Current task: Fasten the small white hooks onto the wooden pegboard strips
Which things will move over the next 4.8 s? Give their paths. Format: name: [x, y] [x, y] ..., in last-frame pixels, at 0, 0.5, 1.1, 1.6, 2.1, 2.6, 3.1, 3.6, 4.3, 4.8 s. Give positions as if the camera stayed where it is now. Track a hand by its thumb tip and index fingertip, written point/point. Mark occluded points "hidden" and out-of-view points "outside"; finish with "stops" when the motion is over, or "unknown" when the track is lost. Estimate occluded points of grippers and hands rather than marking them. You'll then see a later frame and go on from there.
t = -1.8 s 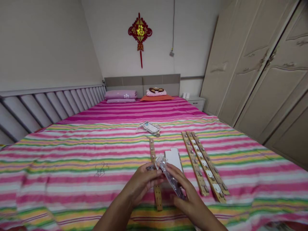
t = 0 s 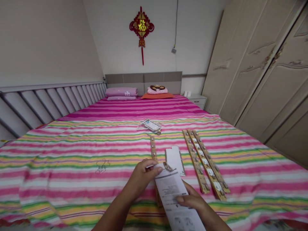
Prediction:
clear plastic packet of hooks: [176, 199] [179, 171] [179, 169] [177, 174] [179, 174] [174, 165] [178, 180] [182, 199] [183, 175] [176, 168]
left hand: [162, 167]/[162, 165] [174, 154]/[168, 145] [182, 156]/[179, 148] [175, 154]/[176, 152] [169, 154]/[172, 154] [168, 150]/[170, 155] [166, 157]/[164, 161] [173, 172]/[171, 174] [170, 155]/[169, 157] [168, 150]/[166, 147]
right hand: [178, 198]/[166, 178] [180, 150]/[179, 155] [181, 149]/[180, 152] [177, 152]/[175, 153] [178, 152]/[178, 156] [176, 149]/[177, 154] [168, 157]/[169, 155] [171, 169]/[168, 165] [174, 153]/[176, 156] [173, 150]/[178, 155]

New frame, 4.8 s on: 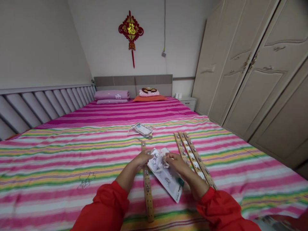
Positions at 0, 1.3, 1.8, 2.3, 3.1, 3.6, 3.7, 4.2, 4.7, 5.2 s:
clear plastic packet of hooks: [167, 176] [195, 185] [188, 180] [176, 176] [170, 182] [168, 173] [168, 170] [170, 167] stops
white cardboard insert: [164, 153] [170, 164] [160, 143] [152, 125] stops
clear adhesive hook: hidden hidden hidden hidden hidden hidden [161, 147] [159, 146] [159, 175] [157, 185]
left hand: [158, 156]/[157, 153] [171, 166]/[158, 152] unknown
right hand: [163, 156]/[168, 161] [196, 160]/[196, 159] [192, 160]/[192, 162] [181, 158]/[182, 163] [171, 160]/[174, 166] [169, 154]/[171, 159] [169, 151]/[171, 156] [172, 150]/[172, 151] [163, 171]/[162, 171] [159, 176]/[156, 177]

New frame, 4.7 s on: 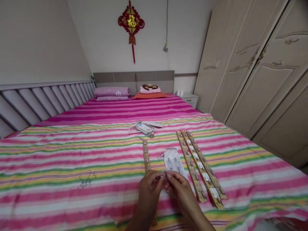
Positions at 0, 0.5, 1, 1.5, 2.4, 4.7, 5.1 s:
clear adhesive hook: [163, 178] [161, 190] [157, 194] [160, 195] [158, 196] [164, 186] [160, 194]
left hand: [163, 178]/[166, 177] [161, 180]/[160, 176] [154, 178]/[158, 181] [158, 183]/[161, 182] [155, 182]/[158, 184] [87, 168]/[88, 168] [152, 184]/[154, 185]
right hand: [168, 174]/[166, 173] [163, 179]/[160, 181] [160, 188]/[162, 195] [162, 188]/[164, 196] [160, 189]/[163, 198] [166, 179]/[168, 186] [163, 188]/[164, 194]

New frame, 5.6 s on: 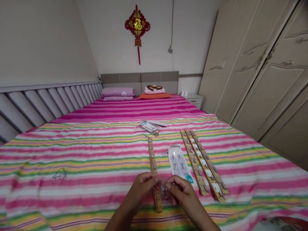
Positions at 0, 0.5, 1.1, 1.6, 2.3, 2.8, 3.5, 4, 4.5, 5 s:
clear adhesive hook: [165, 189] [162, 190] [164, 189] [161, 192] [164, 191] [160, 198] [159, 199] [159, 201] stops
transparent backing film: hidden hidden hidden [158, 189] [139, 172] hidden hidden hidden hidden hidden
left hand: [160, 177]/[160, 184] [161, 181]/[164, 186] [162, 177]/[163, 184] [165, 180]/[163, 189] [137, 168]/[135, 167] [147, 189]/[147, 191] [157, 193]/[157, 203] [157, 191]/[156, 202] stops
right hand: [166, 183]/[168, 189] [164, 187]/[165, 189] [166, 185]/[162, 178] [169, 188]/[162, 189] [171, 182]/[170, 183] [159, 187]/[162, 190] [160, 188]/[161, 191] [164, 190]/[163, 193] stops

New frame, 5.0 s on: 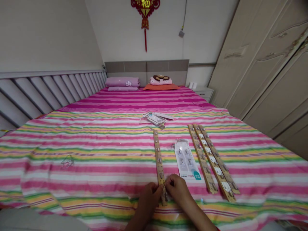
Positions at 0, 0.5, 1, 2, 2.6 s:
left hand: [162, 184]/[160, 193] [160, 183]/[160, 193] [159, 183]/[160, 193] [157, 175]/[157, 180] [177, 152]/[177, 149]
right hand: [169, 183]/[168, 187] [166, 183]/[168, 187] [165, 183]/[167, 180] [185, 176]/[184, 169] [188, 177]/[184, 171]

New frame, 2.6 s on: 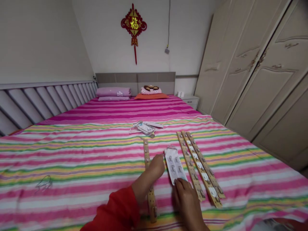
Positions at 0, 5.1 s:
clear plastic packet of hooks: [175, 166] [247, 171]
left hand: [166, 161]/[166, 159] [125, 220]/[81, 195]
right hand: [177, 187]/[174, 181] [183, 216]/[221, 196]

